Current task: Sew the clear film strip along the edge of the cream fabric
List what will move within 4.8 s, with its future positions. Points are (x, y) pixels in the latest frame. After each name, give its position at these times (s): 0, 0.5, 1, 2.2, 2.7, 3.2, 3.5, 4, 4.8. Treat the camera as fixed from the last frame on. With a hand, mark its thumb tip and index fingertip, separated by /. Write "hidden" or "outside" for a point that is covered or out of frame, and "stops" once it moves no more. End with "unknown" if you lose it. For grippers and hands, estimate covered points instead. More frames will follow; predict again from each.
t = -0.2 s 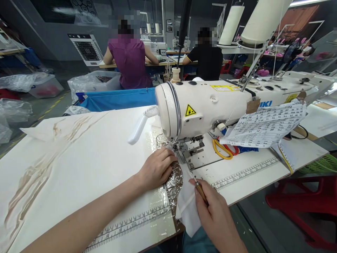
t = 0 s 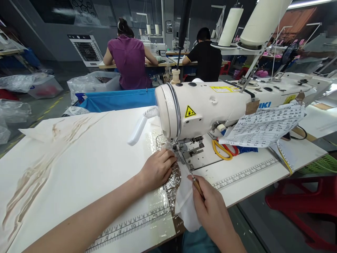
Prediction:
wooden-handled metal awl: (196, 184) (190, 182) (155, 217) (185, 168) (184, 167) (185, 165) (185, 164) (197, 199) (204, 212)
cream fabric piece: (185, 195) (179, 192) (170, 185) (173, 178) (173, 178) (174, 176) (174, 175) (181, 198) (187, 205)
left hand: (171, 163)/(178, 160) (171, 163)/(176, 156) (175, 154)/(174, 159) (174, 152)/(174, 157) (174, 152)/(174, 156) (171, 153)/(174, 154) (170, 153)/(172, 155) (171, 161)/(180, 161) (176, 169)/(182, 159)
right hand: (197, 186)/(187, 177) (191, 185)/(182, 176) (168, 219)/(154, 205) (189, 174)/(184, 166) (189, 173)/(184, 165) (188, 172)/(184, 164) (188, 172)/(184, 164) (199, 202)/(193, 192) (213, 222)/(200, 204)

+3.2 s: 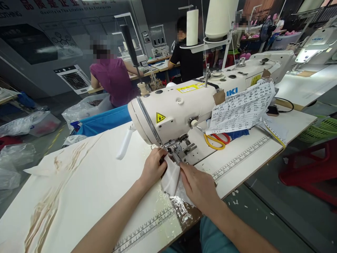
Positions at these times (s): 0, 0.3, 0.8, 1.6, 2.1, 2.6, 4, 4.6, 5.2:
wooden-handled metal awl: (180, 164) (180, 163) (195, 193) (203, 204) (197, 196) (194, 191) (206, 186) (209, 185) (210, 186)
cream fabric piece: (172, 178) (172, 176) (180, 196) (187, 202) (189, 198) (186, 191) (177, 175) (162, 158) (159, 157)
left hand: (165, 157)/(168, 157) (164, 157)/(167, 159) (165, 164)/(175, 162) (172, 171)/(177, 160) (178, 179)/(179, 163) (178, 182)/(181, 167) (179, 179)/(178, 165) (180, 183)/(179, 166) (180, 183)/(179, 166)
right hand: (183, 171)/(179, 164) (184, 170)/(180, 164) (197, 196)/(190, 189) (213, 211)/(198, 198) (208, 201)/(195, 192) (201, 195)/(190, 187) (203, 189)/(197, 183) (204, 187)/(200, 182) (205, 188)/(201, 182)

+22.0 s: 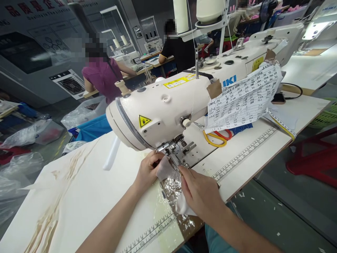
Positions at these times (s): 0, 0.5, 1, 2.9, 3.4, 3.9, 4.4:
wooden-handled metal awl: (179, 169) (179, 170) (178, 170) hidden hidden (213, 213) (204, 198)
cream fabric piece: (169, 174) (169, 173) (169, 173) (205, 211) (201, 206) (197, 219) (191, 215)
left hand: (167, 159)/(166, 161) (166, 158)/(166, 161) (166, 159)/(166, 161) (163, 179)/(174, 164) (160, 174)/(172, 161) (160, 169)/(172, 159) (162, 167)/(170, 159)

